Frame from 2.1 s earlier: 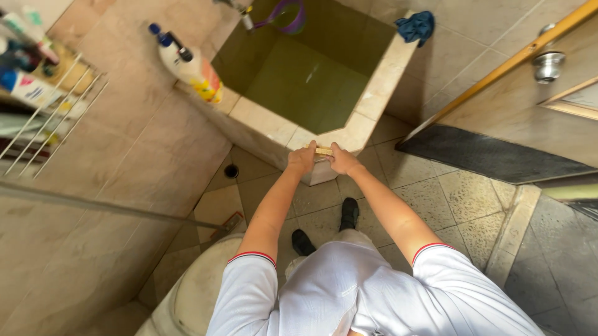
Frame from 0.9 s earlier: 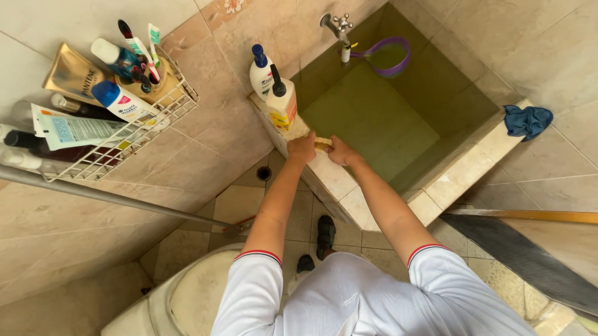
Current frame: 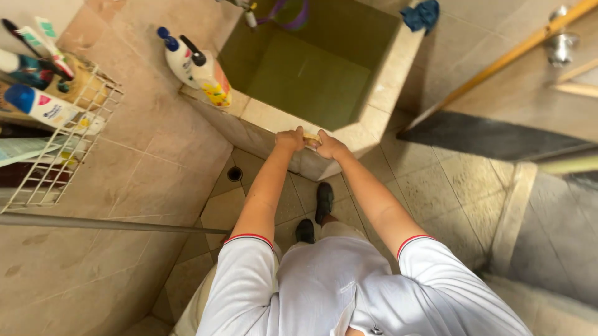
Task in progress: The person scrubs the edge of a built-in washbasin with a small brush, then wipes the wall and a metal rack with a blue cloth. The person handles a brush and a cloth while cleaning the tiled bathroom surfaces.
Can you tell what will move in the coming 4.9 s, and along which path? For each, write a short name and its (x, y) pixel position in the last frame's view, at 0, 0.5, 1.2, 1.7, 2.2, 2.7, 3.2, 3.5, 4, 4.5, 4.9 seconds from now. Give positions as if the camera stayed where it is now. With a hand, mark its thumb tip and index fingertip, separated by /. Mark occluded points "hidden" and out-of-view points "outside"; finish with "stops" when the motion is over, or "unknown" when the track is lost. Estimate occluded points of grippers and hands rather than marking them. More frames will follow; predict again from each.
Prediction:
yellow scrub brush: (311, 141) (363, 145) (406, 89) (405, 76) (398, 90) (348, 149) (310, 157) (289, 137) (260, 106) (268, 118) (310, 147)
left hand: (303, 141)/(299, 135) (348, 146)/(348, 141) (393, 91)/(389, 88) (395, 80)/(391, 78) (386, 92)/(384, 87) (336, 152)/(335, 143) (299, 162)/(300, 155) (277, 140)/(279, 136) (253, 110)/(252, 109) (258, 118)/(259, 116) (298, 146)/(300, 142)
right hand: (310, 144)/(317, 140) (362, 151)/(369, 144) (410, 94)/(412, 90) (411, 80)/(413, 76) (406, 91)/(408, 87) (354, 154)/(357, 148) (312, 163)/(318, 155) (291, 143)/(296, 135) (265, 109)/(269, 103) (269, 120)/(276, 114) (311, 153)/(318, 149)

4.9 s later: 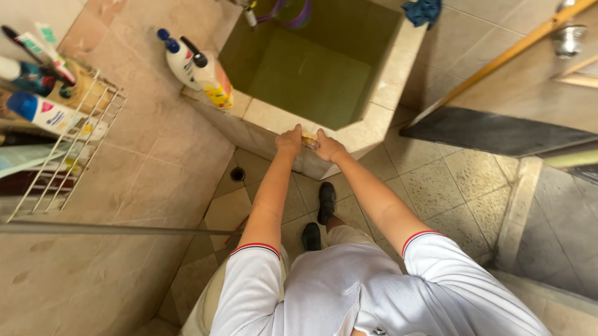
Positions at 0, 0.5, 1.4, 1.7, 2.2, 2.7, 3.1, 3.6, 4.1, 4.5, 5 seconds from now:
yellow scrub brush: (309, 138) (370, 131) (424, 50) (408, 70) (398, 105) (351, 130) (318, 130) (280, 107) (268, 96) (297, 101) (356, 116)
left hand: (297, 137)/(299, 133) (354, 128)/(356, 127) (413, 52)/(411, 55) (395, 76)/(391, 73) (384, 111)/(379, 106) (341, 137)/(335, 131) (311, 136)/(306, 131) (273, 112)/(271, 107) (259, 101)/(260, 98) (284, 108)/(285, 100) (340, 125)/(338, 110)
right hand: (310, 144)/(317, 140) (374, 137)/(378, 134) (431, 53)/(431, 50) (415, 69)/(418, 68) (409, 108)/(411, 104) (363, 136)/(364, 128) (327, 134)/(330, 128) (282, 111)/(287, 105) (270, 100)/(276, 93) (300, 105)/(304, 98) (366, 119)/(367, 111)

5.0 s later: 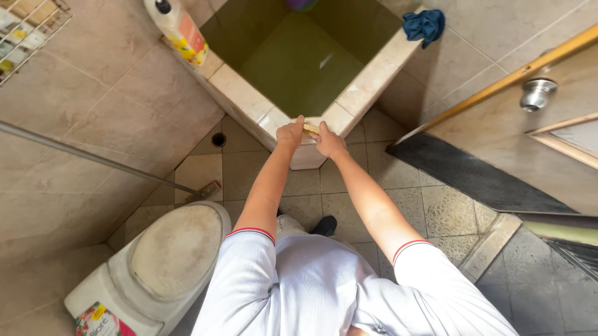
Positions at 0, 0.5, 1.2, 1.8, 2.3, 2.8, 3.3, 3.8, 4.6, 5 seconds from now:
yellow scrub brush: (311, 130) (348, 122) (401, 83) (419, 76) (377, 101) (343, 129) (306, 124) (260, 85) (261, 89) (300, 117)
left hand: (297, 134)/(300, 119) (332, 122)/(337, 117) (387, 81)/(392, 76) (402, 77)/(408, 70) (362, 100)/(366, 95) (329, 136)/(331, 128) (292, 130)/(295, 117) (250, 67)/(251, 90) (256, 82)/(256, 90) (288, 116)/(292, 112)
right hand: (312, 135)/(319, 128) (351, 129)/(354, 125) (405, 83)/(409, 84) (425, 73)/(430, 75) (380, 105)/(387, 103) (348, 134)/(352, 130) (308, 130)/(315, 126) (263, 92)/(270, 91) (261, 94)/(268, 92) (299, 123)/(306, 122)

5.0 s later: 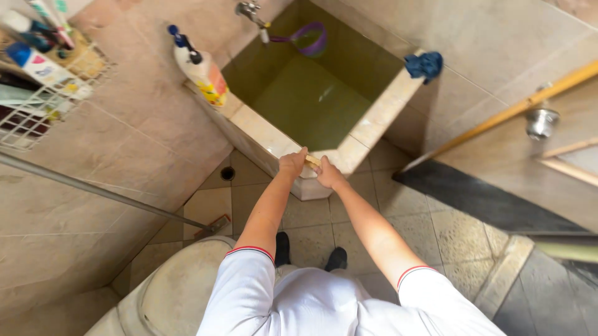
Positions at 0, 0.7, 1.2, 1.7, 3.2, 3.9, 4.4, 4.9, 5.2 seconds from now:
yellow scrub brush: (312, 161) (350, 161) (393, 130) (419, 110) (323, 188) (210, 244) (160, 167) (122, 127) (115, 125)
left hand: (300, 161)/(303, 156) (335, 164)/(339, 156) (378, 132)/(383, 122) (404, 112)/(410, 103) (321, 201)/(312, 187) (213, 250)/(210, 252) (164, 174)/(154, 177) (135, 138)/(120, 138) (129, 136)/(113, 137)
right hand: (313, 168)/(319, 166) (354, 167)/(358, 164) (397, 133)/(402, 132) (423, 111)/(428, 110) (333, 190)/(329, 183) (217, 244)/(219, 235) (173, 166)/(177, 163) (133, 132)/(138, 128) (128, 128)/(133, 126)

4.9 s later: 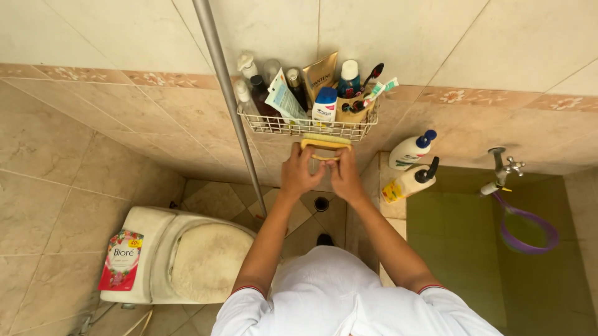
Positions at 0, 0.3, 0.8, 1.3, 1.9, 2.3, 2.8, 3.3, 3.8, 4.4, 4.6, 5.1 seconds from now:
yellow scrub brush: (325, 146) (324, 140) (312, 134) (290, 137) (358, 163) (406, 106) (423, 93) (431, 85) (462, 88) (486, 96) (471, 94) (448, 95)
left hand: (323, 163)/(314, 152) (321, 158)/(311, 147) (310, 151)/(300, 139) (289, 154)/(280, 145) (349, 181)/(349, 178) (397, 128)/(401, 126) (406, 115)/(407, 115) (411, 106)/(414, 103) (435, 105)/(441, 102) (467, 109)/(473, 106) (446, 108)/(454, 104) (423, 114)/(429, 109)
right hand: (327, 158)/(333, 157) (328, 154)/(333, 154) (317, 145)/(321, 145) (297, 146)/(302, 144) (361, 174)/(362, 166) (405, 117)/(409, 105) (416, 109)/(429, 96) (426, 99)/(443, 94) (455, 101)/(475, 97) (485, 105)/(499, 106) (463, 104)/(478, 103) (443, 108)/(463, 101)

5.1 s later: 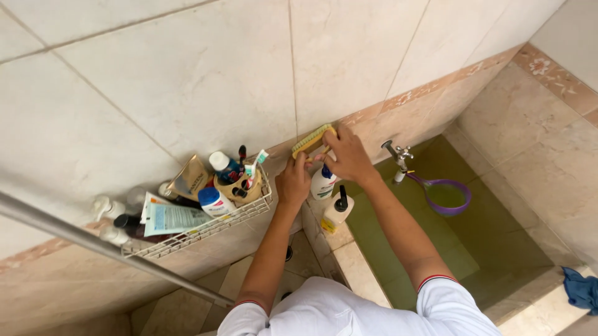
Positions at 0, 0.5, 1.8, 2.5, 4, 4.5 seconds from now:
yellow scrub brush: (314, 143) (300, 156) (385, 219) (395, 319) outside outside
blue cloth: (581, 289) (581, 289) (581, 289) (581, 289) (581, 289) outside
left hand: (303, 166)/(306, 159) (296, 178)/(297, 174) (371, 236)/(368, 231) (377, 313)/(379, 310) outside (573, 321)/(585, 307)
right hand: (314, 157)/(326, 144) (302, 174)/(314, 160) (379, 239)/(401, 228) (391, 330)/(397, 327) outside outside

